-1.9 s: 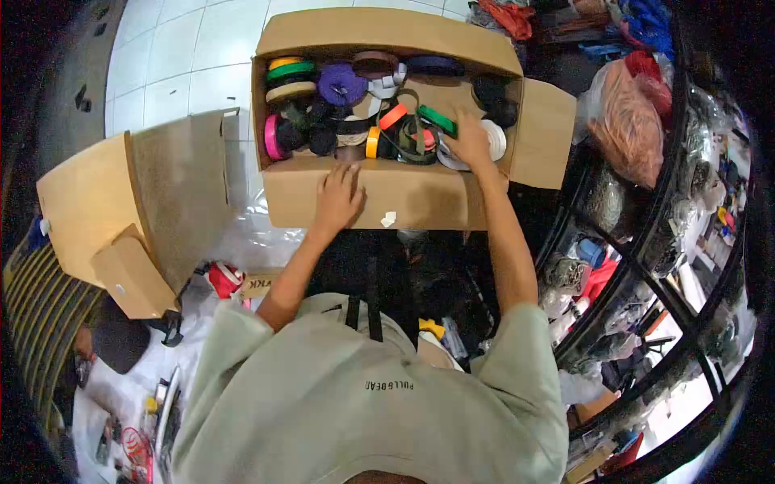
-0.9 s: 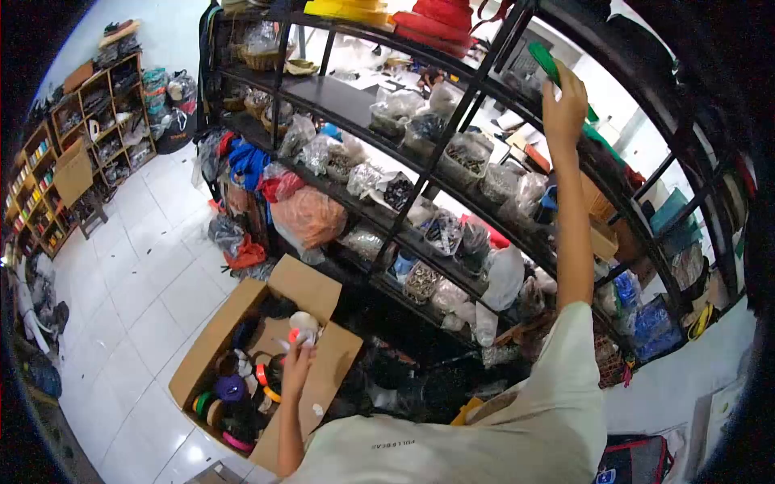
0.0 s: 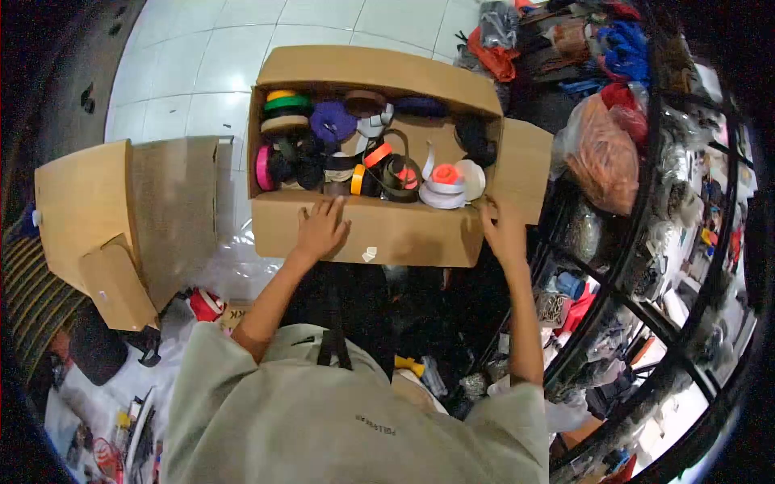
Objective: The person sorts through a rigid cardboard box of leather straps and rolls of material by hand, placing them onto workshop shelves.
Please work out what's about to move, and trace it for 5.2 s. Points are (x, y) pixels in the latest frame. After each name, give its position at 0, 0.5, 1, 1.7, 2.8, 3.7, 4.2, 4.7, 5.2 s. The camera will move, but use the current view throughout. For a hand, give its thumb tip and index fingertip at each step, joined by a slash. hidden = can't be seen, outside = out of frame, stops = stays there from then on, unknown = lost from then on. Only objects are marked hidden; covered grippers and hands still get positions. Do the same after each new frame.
cream webbing roll: (470, 179) (461, 175) (516, 234) (337, 183) (321, 193) stops
white webbing roll: (442, 192) (442, 192) (441, 192) (439, 191) (485, 273) outside (551, 383) outside outside
left hand: (345, 222)/(339, 197) (342, 224)/(339, 198) (521, 237)/(517, 188) (333, 178)/(307, 162) (451, 317)/(458, 200) outside unknown
right hand: (484, 207)/(490, 195) (454, 184)/(470, 185) (542, 262)/(535, 240) (457, 192)/(465, 202) (509, 319)/(555, 275) (526, 478)/outside (534, 402)/(579, 388) outside/(599, 479) outside

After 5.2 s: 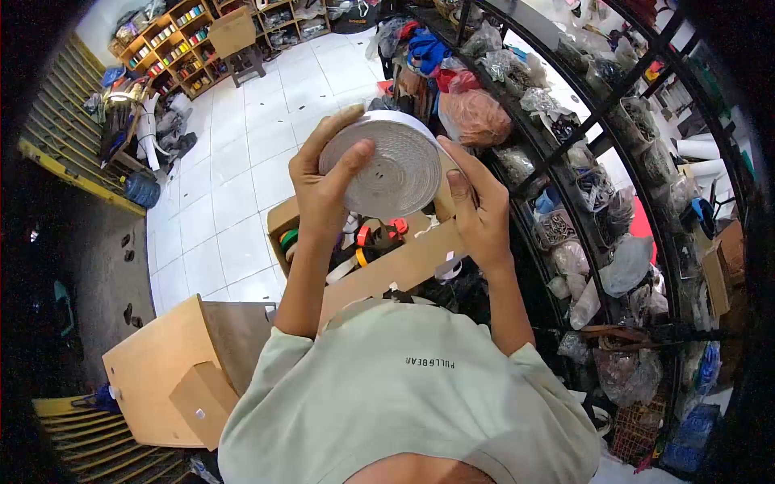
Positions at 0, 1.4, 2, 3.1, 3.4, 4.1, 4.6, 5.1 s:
white webbing roll: (381, 165) (402, 200) (399, 187) (393, 149) (389, 154) (422, 120) (411, 119) (394, 147)
left hand: (367, 146)/(355, 113) (409, 180)/(397, 117) (393, 152)/(384, 116) (348, 134)/(327, 103) (379, 132)/(341, 84) (348, 98)/(368, 67) (345, 85)/(354, 52) (364, 100)/(352, 50)
right hand: (449, 172)/(442, 141) (430, 188)/(426, 152) (421, 166)/(419, 137) (418, 140)/(441, 105) (399, 149)/(409, 104) (447, 121)/(474, 83) (471, 123)/(482, 88) (426, 137)/(441, 87)

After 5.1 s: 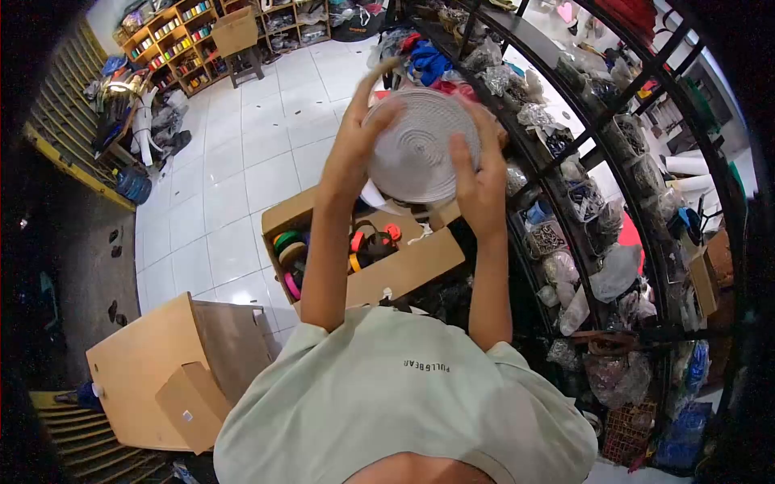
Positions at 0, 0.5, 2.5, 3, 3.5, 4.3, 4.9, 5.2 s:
white webbing roll: (420, 146) (403, 145) (707, 89) hidden hidden hidden hidden hidden
left hand: (402, 98)/(385, 53) (399, 106)/(374, 62) (401, 231)/(403, 226) (399, 233)/(396, 224) (383, 253)/(379, 248) (288, 252)/(287, 239) (322, 283)/(314, 270) (317, 285)/(312, 278)
right hand: (450, 139)/(465, 96) (440, 141)/(443, 99) unknown

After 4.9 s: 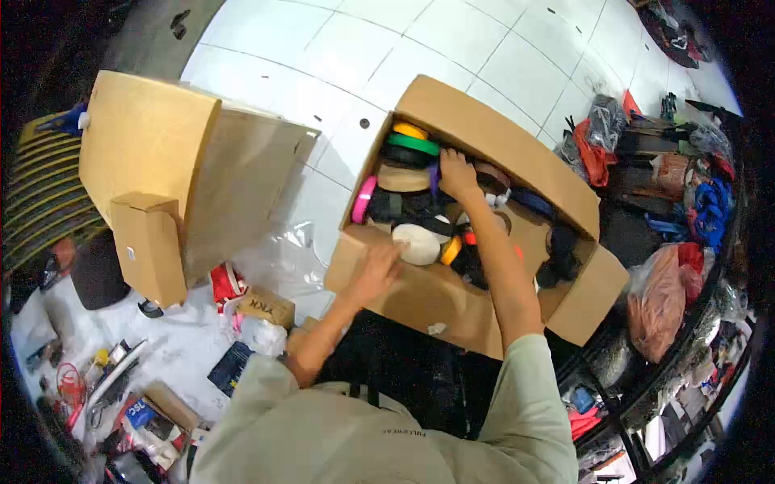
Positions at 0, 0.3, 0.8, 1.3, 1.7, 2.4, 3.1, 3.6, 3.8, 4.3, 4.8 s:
purple webbing roll: (437, 180) (446, 191) (469, 286) (501, 291) (565, 345) outside hidden hidden hidden hidden hidden
narrow black webbing roll: (407, 156) (407, 156) (411, 154) (429, 172) (487, 221) (485, 437) (493, 431) (493, 419) (495, 418) (522, 474) hidden
small green webbing roll: (413, 144) (413, 144) (413, 144) (437, 153) (433, 159) (426, 170) stops
brown webbing roll: (492, 178) (496, 188) (462, 189) stops
left hand: (397, 266)/(405, 242) (388, 270)/(393, 252) (407, 172)/(420, 146) (414, 180)/(441, 147) (467, 193)/(492, 188) (504, 443)/(490, 443) (508, 444)/(513, 428) (507, 432)/(513, 416) (510, 429)/(512, 414) outside/(545, 471) unknown
right hand: (442, 176)/(440, 153) (454, 189)/(451, 164) (461, 298)/(481, 295) (505, 297)/(517, 290) (575, 368)/(587, 344) outside unknown

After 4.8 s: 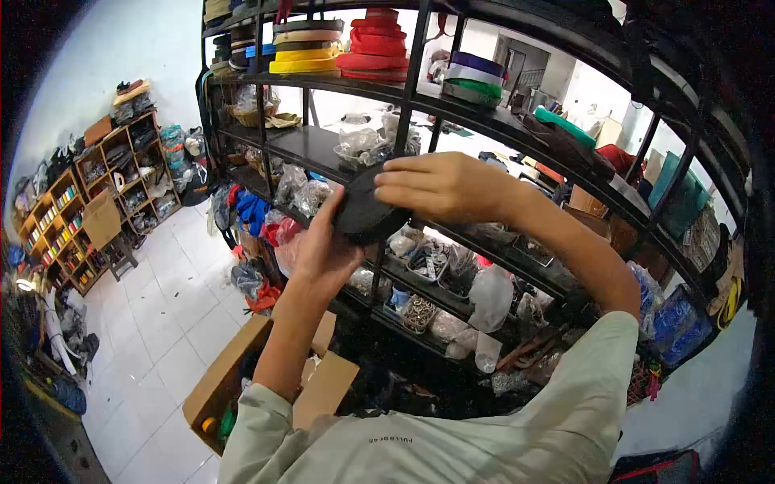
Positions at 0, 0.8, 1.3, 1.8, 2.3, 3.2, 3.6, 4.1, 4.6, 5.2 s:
narrow black webbing roll: (372, 204) (480, 49) hidden hidden hidden hidden hidden hidden hidden hidden
wide black strap roll: (241, 450) (241, 450) (241, 450) (241, 450) (241, 450) (240, 450) (247, 445) (222, 432) (177, 397) (150, 346)
tan webbing roll: (232, 433) (232, 433) (232, 433) (232, 433) (236, 433) (244, 409) stops
left hand: (334, 191)/(359, 191) (263, 428)/(275, 429) (255, 427)/(255, 428) (263, 457)/(246, 453) (238, 425)/(221, 428) (240, 444)/(223, 435) (246, 446)/(234, 435) (226, 437)/(197, 428) (180, 404)/(148, 385) (135, 370)/(126, 348)
right hand: (414, 207)/(382, 191) (467, 45)/(468, 38) (250, 311)/(239, 298) (286, 376)/(288, 369) (278, 391)/(280, 378) (273, 419)/(269, 414) (276, 420)/(272, 416) (249, 414)/(245, 404) (182, 404)/(171, 379) (156, 347)/(156, 320)

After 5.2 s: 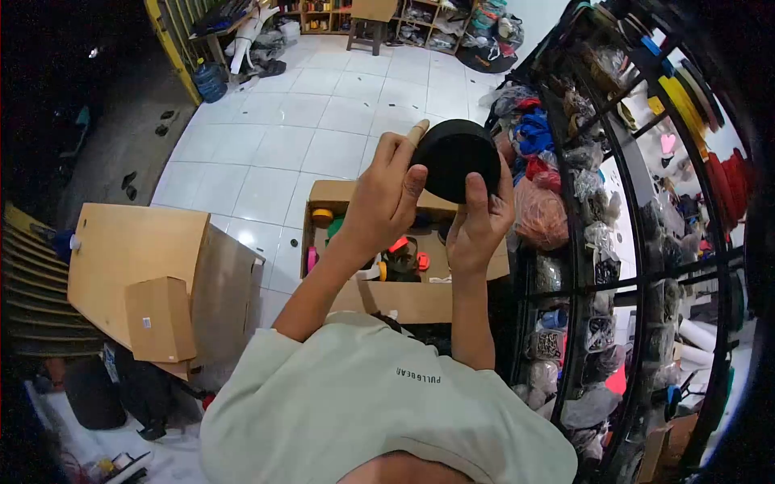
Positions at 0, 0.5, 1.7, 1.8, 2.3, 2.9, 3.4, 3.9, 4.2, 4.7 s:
wide black strap roll: (455, 161) (481, 186) (498, 332) (496, 335) (559, 263) (531, 308) (514, 284) (485, 261) (498, 267) (503, 291)
left hand: (429, 165)/(422, 127) (459, 205)/(453, 163) (186, 162)/(188, 136) (198, 171)/(202, 148) (330, 266)/(345, 245) (421, 342)/(468, 204) (524, 315)/(527, 254) (500, 259)/(494, 228) (503, 222)/(523, 202) (506, 264)/(530, 243)
right hand: (472, 174)/(484, 149) (459, 199)/(506, 162) (488, 351)/(500, 310) (489, 356)/(496, 315) (545, 297)/(627, 251) (499, 331)/(610, 247) (485, 318)/(571, 226) (491, 299)/(522, 230) (499, 266)/(525, 221) (533, 258)/(538, 236)

